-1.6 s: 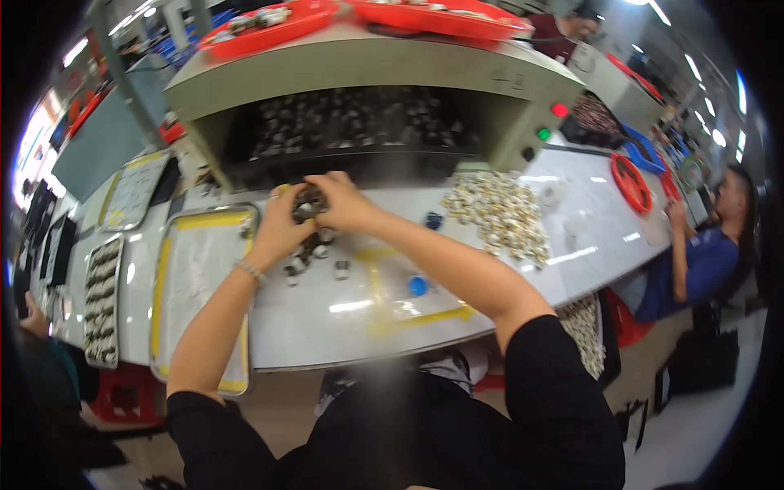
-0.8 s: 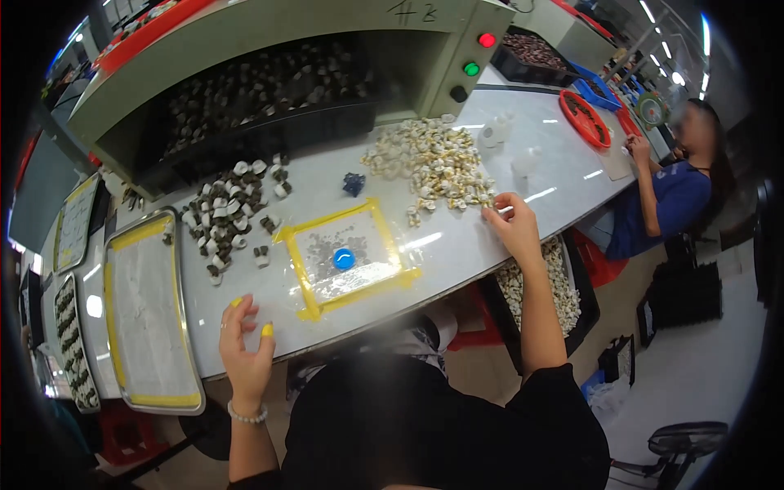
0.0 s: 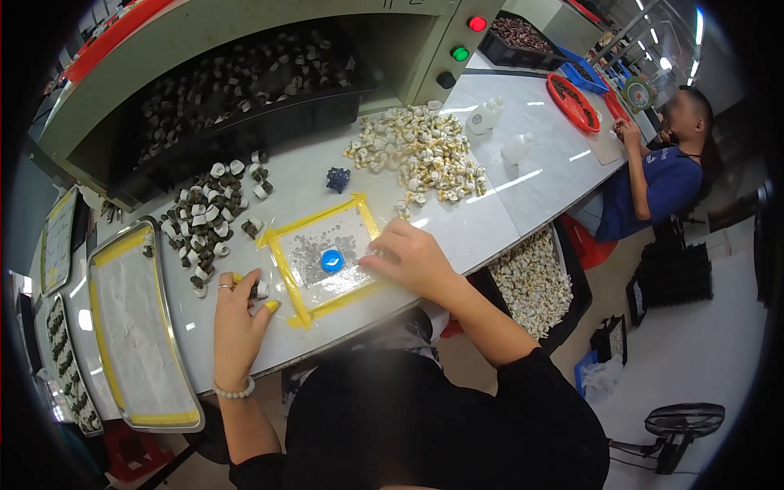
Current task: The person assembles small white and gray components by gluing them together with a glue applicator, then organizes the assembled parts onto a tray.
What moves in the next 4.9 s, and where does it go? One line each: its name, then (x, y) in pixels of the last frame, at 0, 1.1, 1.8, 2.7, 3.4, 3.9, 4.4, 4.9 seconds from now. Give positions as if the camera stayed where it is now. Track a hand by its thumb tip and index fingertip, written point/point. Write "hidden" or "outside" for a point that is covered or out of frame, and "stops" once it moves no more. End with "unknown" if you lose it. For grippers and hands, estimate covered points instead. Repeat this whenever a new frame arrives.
gray and white part: (256, 290) (304, 294) (305, 293) (313, 296) (247, 325) stops
white and gold part: (375, 254) (341, 259) (332, 257) (322, 290) (252, 309) stops
gray and white part: hidden (199, 289) (199, 289) (199, 289) (199, 289) (202, 296) (291, 309) (314, 295)
white and gold part: hidden hidden hidden hidden (405, 207) (380, 234) (341, 259) (348, 261)
left hand: (267, 305)/(258, 281) (314, 300)/(308, 279) (316, 300)/(311, 281) (320, 304)/(319, 288) (235, 316)/(216, 297) (215, 313)/(202, 293) (300, 310)/(289, 295) (321, 309)/(314, 290)
right hand: (370, 264)/(372, 243) (359, 270)/(347, 252) (352, 264)/(342, 247) (346, 295)/(332, 278) (405, 217)/(403, 203) (389, 239)/(379, 225) (353, 262)/(336, 252) (357, 269)/(339, 251)

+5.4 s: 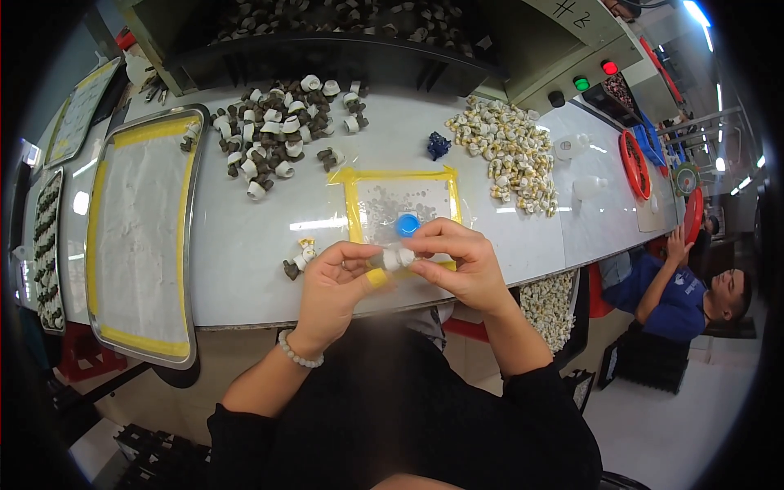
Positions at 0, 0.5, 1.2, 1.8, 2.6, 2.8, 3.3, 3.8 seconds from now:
gray and white part: (385, 260) (388, 269) (283, 242) (289, 256) stops
white and gold part: (405, 256) (406, 267) (293, 225) (293, 234) (298, 239) stops
gray and white part: (257, 189) (257, 189) (257, 189) (257, 189) (254, 197) (243, 207) (353, 265) (387, 260)
white and gold part: hidden hidden (499, 195) (481, 203) (448, 213) (421, 225) (413, 225) (419, 245)
left hand: (380, 273)/(377, 249) (380, 283)/(380, 260) (287, 264)/(272, 241) (307, 282)/(297, 250) (253, 215)/(252, 194) (254, 219)/(249, 195) (351, 278)/(352, 239) (383, 277)/(376, 251)
right hand: (413, 267)/(403, 244) (414, 277)/(405, 254) (498, 205)/(500, 192) (486, 215)/(485, 196) (455, 224)/(451, 207) (430, 233)/(421, 216) (423, 231)/(414, 215) (425, 254)/(417, 233)

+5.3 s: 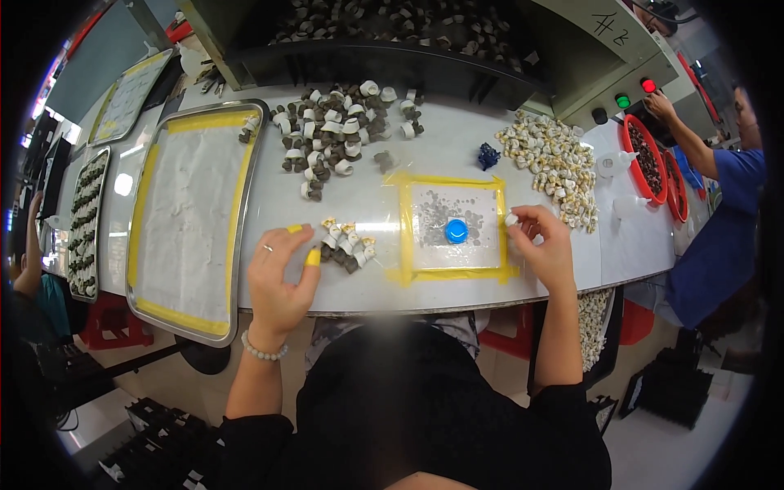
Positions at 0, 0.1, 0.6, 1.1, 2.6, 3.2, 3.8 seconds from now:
gray and white part: (311, 191) (311, 191) (308, 201) (306, 200) (294, 226) (315, 240) (322, 230)
white and gold part: (512, 220) (500, 226) (465, 227) (464, 227) (306, 210) (319, 223) (329, 216)
left hand: (311, 256)/(311, 231) (308, 228)/(303, 203) (311, 211)/(311, 186) (315, 209)/(302, 192) (292, 239)/(284, 220) (313, 259)/(314, 233) (360, 273)/(349, 236)
right hand: (516, 227)/(517, 210) (506, 234)/(504, 220) (473, 236)/(466, 221) (471, 235)/(463, 220) (521, 238)/(516, 226) (389, 268)/(373, 246) (377, 263)/(374, 249)

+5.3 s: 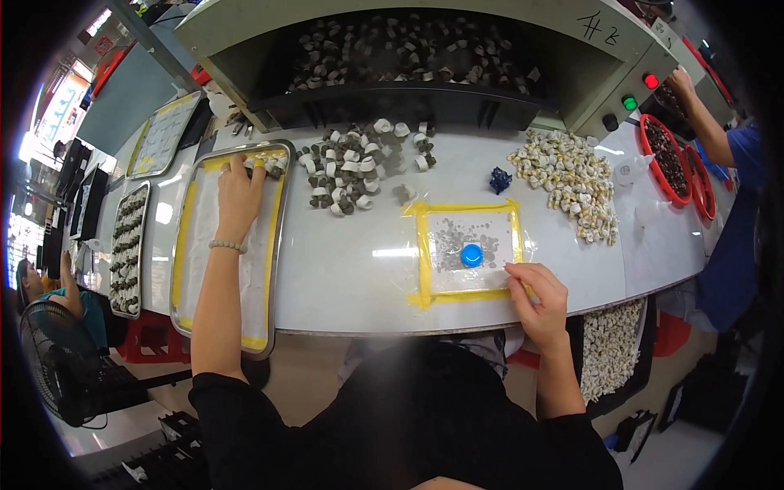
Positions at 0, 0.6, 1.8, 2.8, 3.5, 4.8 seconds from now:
gray and white part: hidden hidden (418, 283) (443, 280) (442, 288) hidden
white and gold part: hidden (581, 217) (487, 258) (475, 270) (457, 286) (382, 272)
gray and white part: hidden hidden (331, 246) (331, 246) (331, 246) (402, 289)
left hand: (260, 168)/(250, 158) (345, 259)/(350, 225) (414, 294)/(414, 265) (436, 290)/(438, 273) (435, 297)/(440, 284) (390, 291)/(391, 269)
right hand: (513, 281)/(511, 268) (573, 219)/(577, 207) (495, 266)/(492, 249) (480, 279)/(475, 257) (466, 296)/(457, 279) (503, 261)/(499, 242)

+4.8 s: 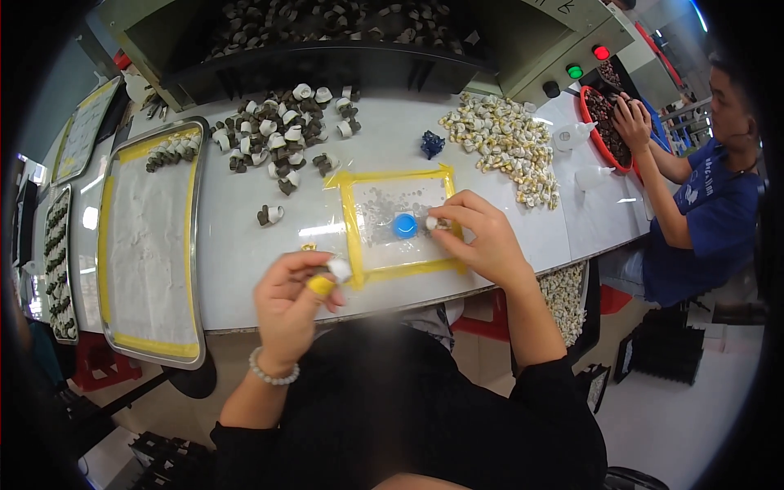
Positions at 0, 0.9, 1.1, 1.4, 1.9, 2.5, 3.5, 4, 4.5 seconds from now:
gray and white part: (333, 271) (380, 261) (380, 260) (381, 262) (377, 266) (276, 256) hidden hidden hidden
white and gold part: (435, 223) (418, 227) (417, 244) (405, 257) (394, 264) (285, 241) stops
translucent glue bottle: (589, 178) (589, 178) (589, 178) (589, 178) (589, 178) (589, 178) (479, 225) (455, 226) (445, 227)
left hand: (320, 274)/(318, 249) (374, 273)/(371, 251) (372, 271)/(370, 250) (372, 273)/(371, 251) (373, 274)/(374, 257) (270, 275)/(268, 250) (309, 279)/(292, 251) stops
right hand: (441, 229)/(436, 209) (426, 239)/(414, 217) (422, 257)/(412, 231) (413, 270)/(403, 243) (405, 275)/(391, 251) (582, 184)/(596, 176) (474, 239)/(473, 213) (458, 244)/(466, 214) (458, 241)/(473, 216)

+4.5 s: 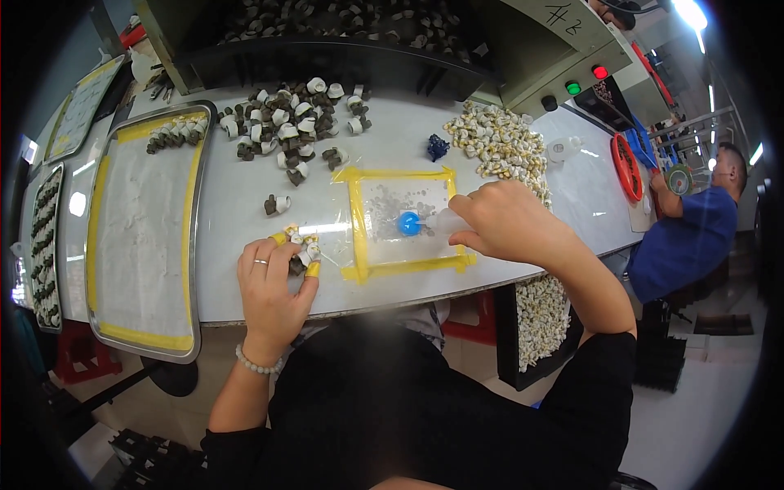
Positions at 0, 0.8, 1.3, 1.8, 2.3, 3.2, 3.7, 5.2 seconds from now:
gray and white part: (277, 205) (277, 205) (277, 205) (277, 205) (278, 206) (374, 259) (387, 255) (391, 267)
white and gold part: hidden hidden hidden (547, 208) (494, 215) (441, 228) (414, 225) (404, 264)
translucent glue bottle: (451, 224) (497, 227) (583, 195) stops
left hand: (306, 274)/(296, 250) (304, 278)/(288, 247) (289, 278)/(279, 251) (281, 272)/(265, 245) (270, 224)/(267, 196) (374, 268)/(373, 243) (377, 267)/(378, 245) (378, 279)/(378, 260)
right hand: (457, 241)/(473, 217) (485, 247)/(488, 223) (574, 191)/(579, 186) (543, 207)/(549, 196) (496, 223)/(498, 208) (445, 237)/(442, 220) (421, 233)/(415, 219) (418, 270)/(410, 251)

